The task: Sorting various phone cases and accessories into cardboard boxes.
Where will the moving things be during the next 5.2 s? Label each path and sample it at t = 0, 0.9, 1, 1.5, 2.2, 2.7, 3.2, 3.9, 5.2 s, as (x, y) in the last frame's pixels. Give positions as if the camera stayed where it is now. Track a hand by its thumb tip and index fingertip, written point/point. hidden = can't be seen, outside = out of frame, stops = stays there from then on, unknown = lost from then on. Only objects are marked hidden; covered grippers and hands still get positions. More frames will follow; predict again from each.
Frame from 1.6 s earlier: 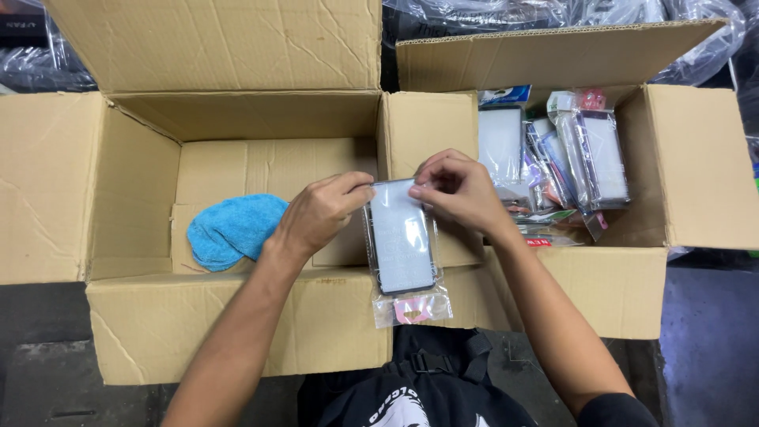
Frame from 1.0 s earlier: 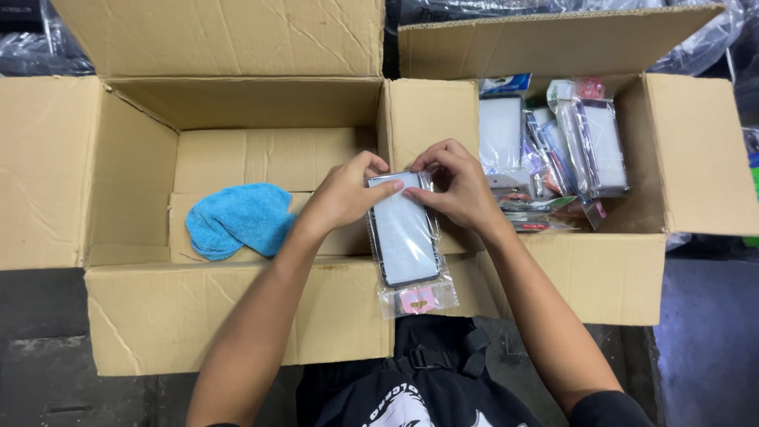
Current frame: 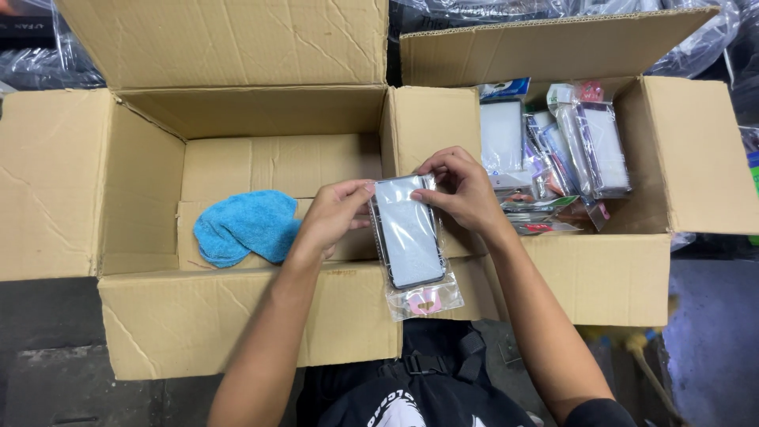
pink phone case in plastic bag: (409, 237) (395, 186) (393, 179) (383, 140) (490, 130) (507, 124) (481, 133) (430, 138) hidden
black phone case in bag with orange tab: hidden (347, 188) (337, 193) hidden hidden hidden hidden hidden (465, 168)
side flap of mostly empty cardboard box: (436, 136) (436, 136) (436, 136) (436, 136) (437, 164) (448, 162) (365, 164) (352, 159) (352, 159)
left hand: (371, 187)/(381, 187) (295, 177)/(265, 117) (305, 193)/(293, 137) (345, 170)/(346, 163) (476, 247)/(451, 166) (444, 260)/(439, 202) (400, 246)/(329, 224) (459, 246)/(466, 227) (440, 192)/(424, 170)
right hand: (415, 195)/(421, 177) (367, 183)/(362, 160) (363, 185)/(354, 164) (409, 142)/(436, 97) (515, 136)/(503, 138) (530, 130)/(509, 130) (513, 133)/(491, 130) (464, 126)/(437, 118) (481, 174)/(493, 179)

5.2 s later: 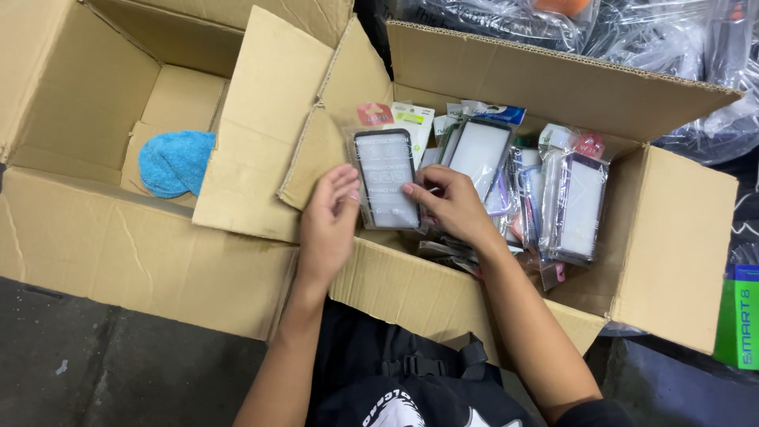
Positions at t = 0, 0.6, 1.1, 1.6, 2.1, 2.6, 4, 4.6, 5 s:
pink phone case in plastic bag: hidden hidden (387, 225) (413, 232) (445, 228) (445, 228) (445, 228) hidden hidden
black phone case in bag with orange tab: (387, 176) (386, 195) (376, 228) (387, 239) (410, 237) hidden (402, 232) (389, 213) (368, 166)
side flap of cardboard box of accessories: (336, 121) (337, 120) (344, 121) (344, 121) (344, 121) (344, 121) (344, 121) (354, 105) (326, 63)
left hand: (355, 193)/(348, 165) (376, 193)/(346, 126) (360, 214)/(371, 206) (364, 231)/(367, 236) (403, 215)/(408, 200) (437, 176)/(437, 168) (392, 230)/(388, 219) (373, 193)/(372, 188) (347, 201)/(309, 121)
right hand: (406, 188)/(421, 197) (402, 224)/(416, 218) (402, 241)/(389, 212) (425, 224)/(429, 213) (475, 187)/(477, 180) (484, 188)/(510, 167) (467, 192)/(470, 177) (400, 235)/(414, 212) (387, 202)/(398, 199)

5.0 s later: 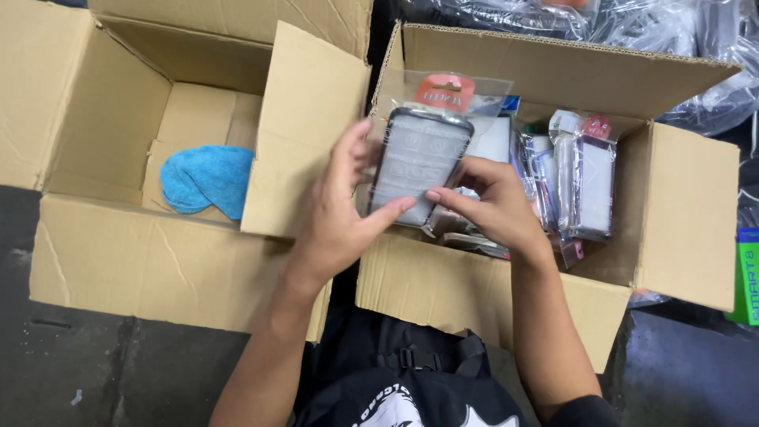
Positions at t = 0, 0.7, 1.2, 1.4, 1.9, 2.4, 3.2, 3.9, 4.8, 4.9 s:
pink phone case in plastic bag: hidden (442, 206) (434, 182) (412, 178) (166, 74) (246, 112) (282, 121) (287, 123) (295, 134) (293, 131)
black phone case in bag with orange tab: (419, 163) (337, 160) (368, 184) (358, 183) (136, 99) (217, 133) (250, 131) (268, 124) (331, 131) (333, 130)
side flap of mostly empty cardboard box: (307, 130) (307, 130) (307, 130) (307, 130) (288, 128) (271, 111) (322, 120) (275, 95) stops
left hand: (408, 196)/(368, 123) (341, 185)/(318, 145) (355, 203)/(361, 169) (343, 202)/(351, 169) (133, 116)/(132, 82) (204, 136)/(221, 125) (249, 135)/(249, 116) (271, 131)/(272, 115) (284, 139)/(288, 127) (277, 131)/(258, 98)
right hand: (433, 196)/(442, 192) (448, 188)/(451, 182) (441, 133)/(452, 120) (406, 102)/(415, 83) (236, 220)/(249, 122) (241, 226)/(211, 158) (317, 202)/(309, 148) (251, 167)/(288, 131) (299, 161)/(323, 133) (306, 164)/(328, 137)

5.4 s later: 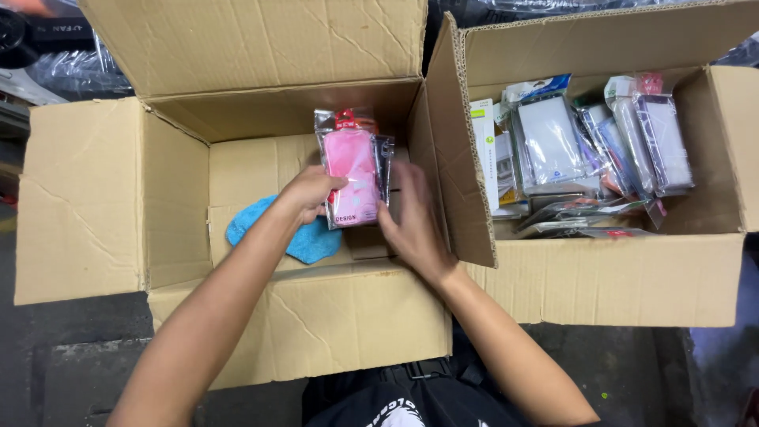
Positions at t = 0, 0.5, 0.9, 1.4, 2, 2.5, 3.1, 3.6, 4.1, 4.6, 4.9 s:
pink phone case in plastic bag: (352, 173) (367, 169) (370, 171) (380, 171) (386, 173) (388, 173) (389, 164) (383, 172) stops
black phone case in bag with orange tab: (383, 168) (394, 163) (401, 161) (402, 165) hidden hidden hidden hidden hidden hidden hidden
side flap of mostly empty cardboard box: (458, 145) (458, 145) (458, 145) (458, 145) (458, 145) (458, 145) (458, 145) (431, 141) (491, 132) (517, 149) (506, 157)
side flap of cardboard box of accessories: (465, 107) (465, 107) (465, 107) (465, 107) (465, 107) (465, 107) (465, 107) (457, 114) (475, 127) (536, 134) (548, 127)
left hand: (347, 181)/(353, 178) (364, 179)/(372, 171) (364, 182)/(364, 167) (371, 182)/(359, 169) (378, 199)/(374, 202) (376, 193)/(365, 186) (384, 164)/(372, 161) (420, 189)/(409, 159) (502, 191)/(469, 145) (565, 202)/(540, 154) (533, 204)/(521, 174)
right hand: (381, 200)/(393, 160) (355, 237)/(359, 232) (358, 238)/(361, 231) (361, 240)/(365, 234) (372, 238)/(397, 232) (372, 238)/(385, 234) (366, 218)/(364, 199) (453, 188)/(452, 168) (530, 181)/(522, 167) (529, 176)/(526, 165) (556, 193)/(554, 177)

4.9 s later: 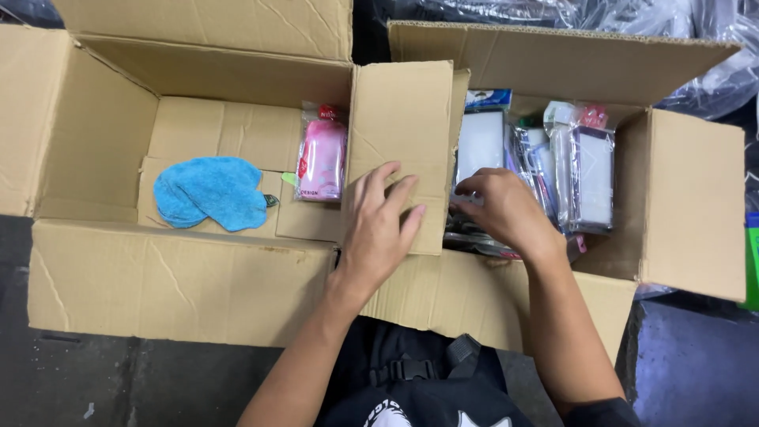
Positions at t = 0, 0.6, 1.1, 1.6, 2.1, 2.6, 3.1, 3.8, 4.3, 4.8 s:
bagged black phone case with gold ring: (472, 221) (484, 216) (491, 212) (496, 208) (499, 207) (505, 198) (515, 148) (413, 130) (355, 123) (308, 118)
side flap of cardboard box of accessories: (458, 136) (466, 142) (467, 146) (466, 136) (464, 129) (463, 135) (441, 128) stops
left hand: (421, 209)/(412, 177) (411, 200)/(416, 182) (445, 213)/(449, 190) (463, 212)/(455, 164) (465, 198)/(463, 189) (465, 195)/(461, 169) (452, 197)/(449, 180) (365, 203)/(348, 170) (319, 188)/(305, 153) (262, 183)/(260, 172)
right hand: (458, 204)/(461, 189) (490, 207)/(484, 193) (504, 198)/(504, 186) (507, 183)/(515, 165) (505, 220)/(510, 190) (529, 195)/(534, 188) (576, 114)/(578, 96) (412, 172)/(403, 173) (349, 184)/(345, 186) (326, 174)/(326, 175)

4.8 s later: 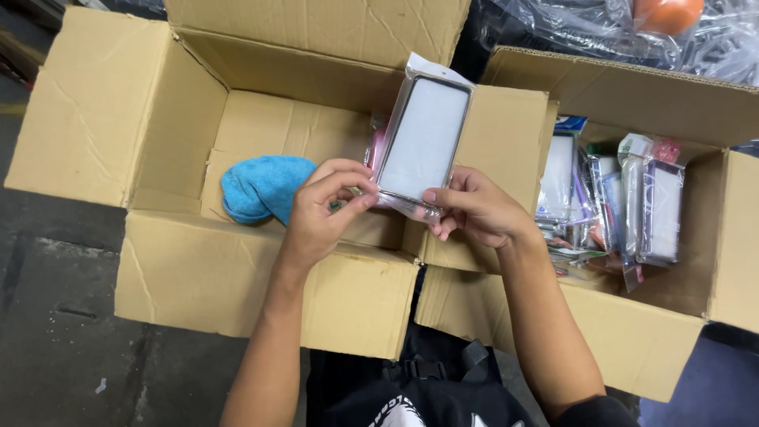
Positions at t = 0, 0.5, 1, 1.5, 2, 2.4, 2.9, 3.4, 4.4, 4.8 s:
bagged black phone case with gold ring: (423, 139) (397, 123) (399, 126) (378, 124) (403, 143) (388, 132) (378, 150) (379, 156) (390, 155) (392, 157)
left hand: (371, 199)/(372, 188) (346, 161)/(343, 160) (349, 158)/(336, 141) (361, 173)/(349, 173) (369, 209)/(370, 178) (348, 183)/(348, 148) (343, 181)/(350, 176) (362, 181)/(354, 175) (367, 186)/(403, 160) (378, 186)/(406, 162)
right hand: (431, 194)/(424, 194) (381, 188)/(380, 183) (384, 181)/(383, 183) (381, 184)/(391, 176) (380, 190)/(380, 185) (380, 190)/(391, 154) (409, 161)/(424, 136) (412, 158)/(416, 150) (418, 161)/(420, 153) (415, 166)/(416, 158)

